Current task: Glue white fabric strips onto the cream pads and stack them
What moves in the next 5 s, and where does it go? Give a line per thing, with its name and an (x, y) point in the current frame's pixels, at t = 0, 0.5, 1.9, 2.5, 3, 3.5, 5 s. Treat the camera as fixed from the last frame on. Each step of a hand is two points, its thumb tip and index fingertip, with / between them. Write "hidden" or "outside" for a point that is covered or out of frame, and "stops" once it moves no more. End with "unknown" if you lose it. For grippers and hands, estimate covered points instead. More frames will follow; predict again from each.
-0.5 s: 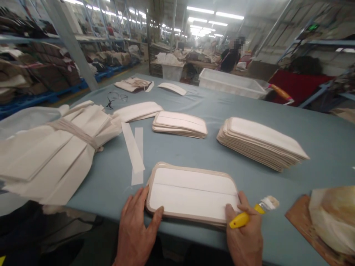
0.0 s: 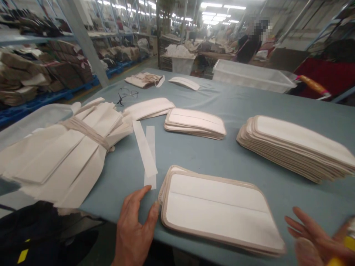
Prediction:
yellow-handled glue brush: hidden hidden (207, 202) (260, 225) (344, 253) (233, 203) (330, 224)
left hand: (153, 202)/(147, 188) (168, 207)/(170, 204) (166, 203)/(167, 201) (167, 204)/(167, 198) unknown

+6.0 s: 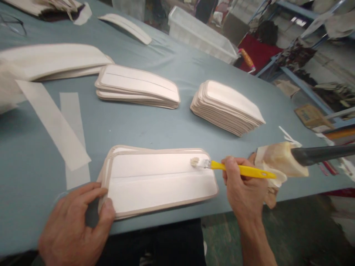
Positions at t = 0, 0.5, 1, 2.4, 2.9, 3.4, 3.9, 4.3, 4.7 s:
yellow-handled glue brush: (232, 168) (222, 187) (139, 184) (257, 177) (256, 193) (257, 212) (259, 206) (244, 198) (152, 242)
right hand: (230, 158)/(225, 167) (214, 171)/(212, 185) (131, 175)/(130, 188) (253, 167)/(243, 174) (246, 183)/(241, 193) (245, 201)/(240, 202) (248, 196)/(241, 200) (258, 196)/(240, 197) (147, 230)/(138, 241)

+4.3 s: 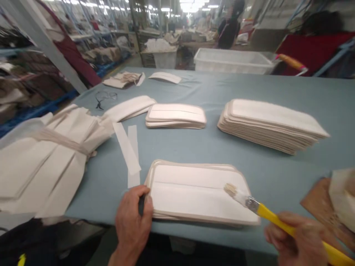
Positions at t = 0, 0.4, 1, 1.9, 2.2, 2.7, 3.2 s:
yellow-handled glue brush: (280, 222) (177, 223) (154, 212) (212, 214) (215, 217) (220, 222) (225, 227)
white fabric strip: (126, 149) (126, 149) (126, 149) (126, 149) (126, 149) (120, 151) (129, 175)
left hand: (141, 196)/(143, 190) (144, 196)/(145, 191) (144, 198)/(145, 192) (124, 177)/(118, 172) (118, 147)/(110, 147) (121, 136)/(115, 138) (118, 155)/(120, 152)
right hand: (295, 219)/(277, 222) (174, 212)/(169, 221) (154, 196)/(153, 211) (207, 206)/(195, 201) unknown

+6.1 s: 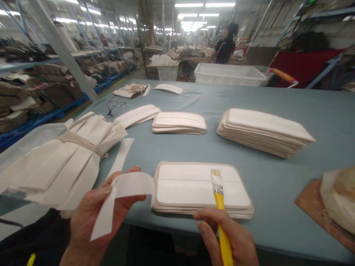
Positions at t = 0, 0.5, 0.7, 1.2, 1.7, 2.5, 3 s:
yellow-handled glue brush: (221, 218) (200, 207) (205, 211) (221, 212) (239, 211) (263, 245) (292, 219)
white fabric strip: (119, 186) (144, 215) (153, 204) (178, 209) (195, 211) (194, 226) (195, 206)
left hand: (116, 183)/(121, 184) (129, 201)/(140, 193) (141, 196)/(149, 190) (152, 194)/(174, 193) (164, 211)/(170, 205) (165, 197)/(158, 206) (153, 191)/(149, 195)
right hand: (200, 219)/(197, 216) (184, 225)/(190, 219) (186, 226)/(194, 219) (202, 209)/(211, 221) (218, 209)/(231, 220) (240, 251)/(254, 264) (265, 212)/(277, 222)

